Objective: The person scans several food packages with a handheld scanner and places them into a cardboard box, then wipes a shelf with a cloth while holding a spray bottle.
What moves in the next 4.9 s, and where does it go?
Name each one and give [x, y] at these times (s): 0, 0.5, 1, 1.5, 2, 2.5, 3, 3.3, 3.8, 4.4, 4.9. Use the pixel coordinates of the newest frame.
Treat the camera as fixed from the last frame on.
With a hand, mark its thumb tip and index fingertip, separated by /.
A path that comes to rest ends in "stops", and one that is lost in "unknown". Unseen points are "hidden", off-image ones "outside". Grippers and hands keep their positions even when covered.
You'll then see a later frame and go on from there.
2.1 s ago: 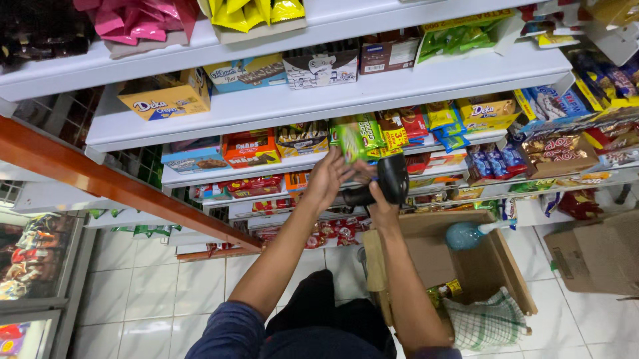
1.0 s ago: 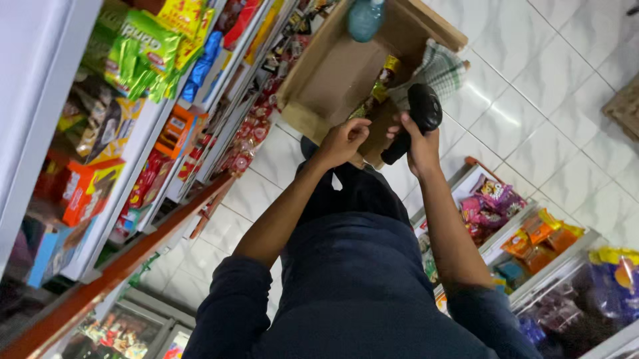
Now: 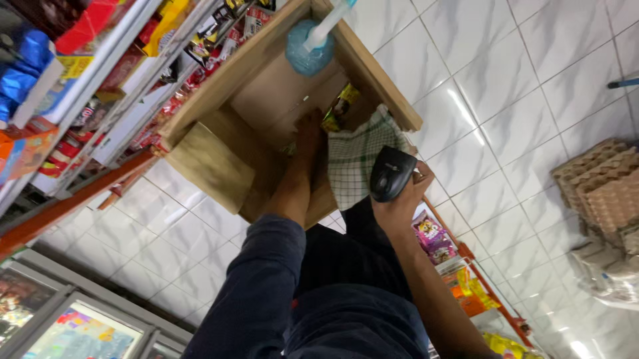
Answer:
black handheld barcode scanner: [391, 174] [394, 163] [384, 179] [249, 243] [132, 272] [134, 262] [161, 264] [97, 305] [93, 294] [162, 244] [144, 263]
green and white checked cloth: [359, 158] [359, 158] [336, 183] [207, 221] [101, 257] [114, 260] [128, 271] [30, 292] [149, 342] [142, 281] [152, 311]
green and yellow biscuit packet: hidden [324, 135] [267, 193] [186, 265] [137, 292] [139, 280] [107, 277] [132, 277] [150, 264] [130, 253] [154, 269]
green and yellow biscuit packet: [340, 108] [342, 117] [296, 138] [173, 205] [89, 229] [87, 216] [55, 235] [52, 213] [77, 202] [67, 212] [114, 212]
left hand: [320, 131]/[317, 122] [318, 148]/[314, 137] [269, 190]/[266, 172] [181, 264]/[192, 241] [120, 289]/[142, 270] [117, 273]/[136, 256] [66, 270]/[69, 247] [82, 262]/[90, 244] [118, 252]/[111, 227] [79, 247]/[96, 226] [120, 262]/[142, 224]
right hand: [373, 180]/[390, 162] [364, 174]/[394, 161] [347, 191]/[362, 174] [201, 247]/[217, 230] [119, 280]/[122, 273] [132, 277]/[123, 260] [145, 281]/[142, 251] [108, 310]/[78, 304] [99, 304]/[83, 293] [155, 267]/[156, 245] [143, 283]/[138, 265]

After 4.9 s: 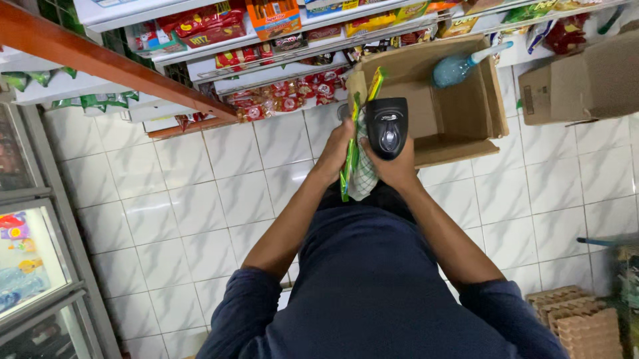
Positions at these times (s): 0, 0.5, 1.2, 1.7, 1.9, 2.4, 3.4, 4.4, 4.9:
black handheld barcode scanner: [387, 128] [361, 142] [447, 130] [495, 180] [525, 197] [522, 175] [477, 107] [395, 136] [396, 126]
green and white checked cloth: [363, 165] [370, 178] [393, 145] [446, 195] [476, 187] [478, 169] [473, 151] stops
green and yellow biscuit packet: [349, 150] [330, 107] [332, 125] [411, 176] [436, 170] [431, 161] [396, 156] [321, 145] [320, 147]
green and yellow biscuit packet: [372, 95] [353, 97] [346, 116] [430, 177] [456, 170] [449, 159] [411, 159] [336, 147] [337, 149]
left hand: [356, 124]/[368, 116] [337, 110]/[360, 112] [350, 133]/[356, 112] [422, 188]/[438, 178] [447, 187]/[458, 180] [450, 168]/[450, 164] [413, 172]/[423, 118] [340, 156]/[329, 110] [342, 155]/[335, 121]
right hand: [364, 144]/[373, 130] [357, 163]/[360, 142] [418, 146]/[430, 136] [468, 187]/[479, 178] [499, 202]/[516, 197] [502, 182]/[525, 175] [441, 125]/[452, 115] [384, 164]/[387, 146] [380, 153]/[389, 141]

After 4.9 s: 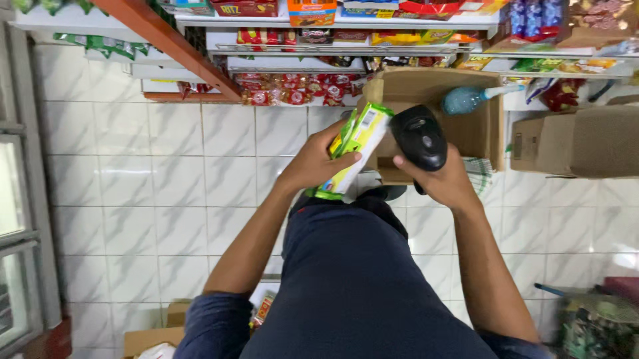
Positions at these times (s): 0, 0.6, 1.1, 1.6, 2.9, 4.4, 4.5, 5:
black handheld barcode scanner: [418, 139] [423, 126] [396, 128] [374, 149] [410, 129] outside outside outside
green and yellow biscuit packet: [340, 145] [343, 143] [358, 152] [342, 132] [369, 106] outside outside outside
green and yellow biscuit packet: [356, 150] [385, 137] [368, 113] [341, 109] [352, 75] outside outside outside
left hand: [361, 157]/[359, 122] [352, 123]/[357, 126] [362, 135]/[368, 137] [349, 141]/[344, 128] [356, 126]/[348, 99] outside outside outside
right hand: [398, 161]/[408, 151] [392, 139]/[402, 128] [370, 143]/[378, 132] [367, 173]/[370, 151] [384, 151]/[392, 130] outside outside outside

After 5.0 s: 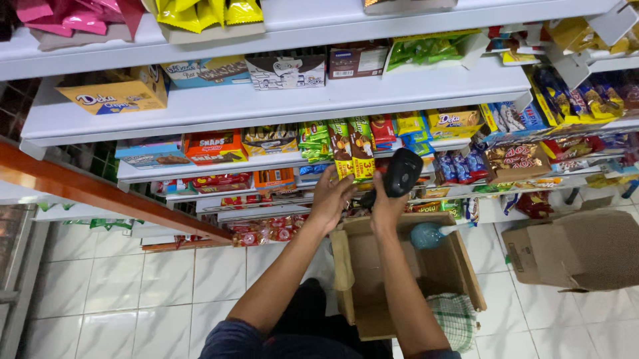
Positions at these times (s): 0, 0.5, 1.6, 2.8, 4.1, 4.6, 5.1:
black handheld barcode scanner: [399, 176] [391, 183] [387, 242] [433, 294] [309, 247] [328, 228] [321, 235]
green and white checked cloth: [452, 320] [452, 320] [452, 320] [415, 317] [326, 281] [334, 270] [339, 268]
blue spray bottle: [428, 235] [428, 235] [428, 235] [428, 235] [367, 268] [357, 275] [356, 274]
open brown cardboard box: [405, 274] [405, 274] [405, 274] [405, 274] [405, 274] [405, 274] [394, 255]
green and yellow biscuit packet: [361, 148] [361, 130] [361, 130] hidden hidden hidden hidden
left hand: [350, 176]/[344, 164] [337, 165]/[334, 153] [367, 236]/[368, 232] [437, 322]/[437, 319] [323, 268]/[313, 263] [330, 250]/[322, 233] [332, 262]/[327, 246]
right hand: [377, 174]/[389, 168] [373, 182]/[373, 169] [377, 242]/[377, 236] [465, 319]/[458, 308] [371, 268]/[371, 266] [346, 275]/[347, 272] [341, 279]/[349, 272]

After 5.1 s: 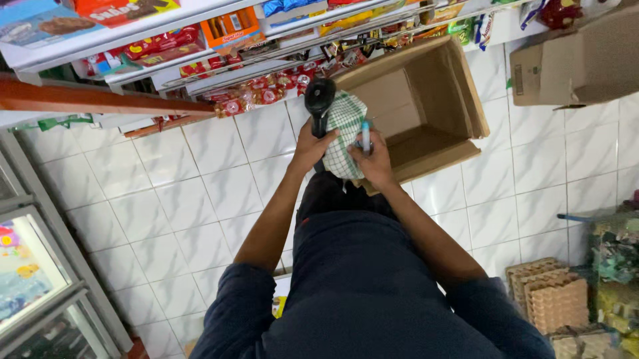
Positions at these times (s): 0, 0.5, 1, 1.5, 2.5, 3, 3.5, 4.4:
black handheld barcode scanner: [319, 102] [321, 108] [400, 128] [382, 159] [399, 152] [459, 172] [524, 133] [578, 91]
green and white checked cloth: [344, 135] [364, 148] [428, 182] [423, 193] [423, 197] [476, 215] [541, 175] [607, 123]
blue spray bottle: [364, 139] [388, 141] [464, 202] [429, 191] [437, 175] [482, 213] [574, 173] [602, 135]
open brown cardboard box: [407, 112] [419, 105] [412, 108] [398, 108] [408, 113] [449, 154] [535, 118] [571, 78]
left hand: [338, 132]/[329, 114] [351, 143]/[338, 121] [414, 169]/[407, 151] [407, 183]/[394, 166] [413, 181]/[407, 168] [468, 199]/[463, 190] [527, 164]/[523, 157] [593, 112]/[579, 110]
right hand: [350, 149]/[359, 140] [387, 151]/[389, 145] [511, 194]/[500, 187] [443, 168]/[438, 165] [440, 173]/[441, 173] [484, 215]/[490, 213] [574, 177]/[577, 166] [602, 132]/[600, 136]

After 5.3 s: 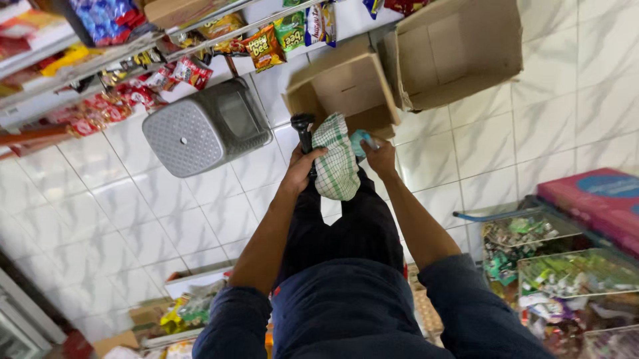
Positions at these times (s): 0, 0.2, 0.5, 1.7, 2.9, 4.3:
black handheld barcode scanner: [303, 131] [284, 135] [235, 138] [147, 118] [132, 114] [136, 98]
green and white checked cloth: [334, 158] [306, 162] [242, 165] [126, 127] [62, 113] [62, 113]
blue spray bottle: [360, 144] [340, 149] [285, 148] [110, 99] stops
folded tan cloth: hidden hidden hidden hidden [168, 136] [158, 109]
left hand: [325, 149]/[321, 138] [306, 152]/[303, 142] [259, 152]/[258, 144] [169, 122]/[169, 118] [153, 124]/[149, 124] [171, 115]/[151, 96]
right hand: [362, 142]/[365, 136] [341, 149]/[345, 149] [298, 145]/[304, 144] [173, 123]/[186, 110] [163, 138]/[172, 137] [149, 120]/[157, 113]

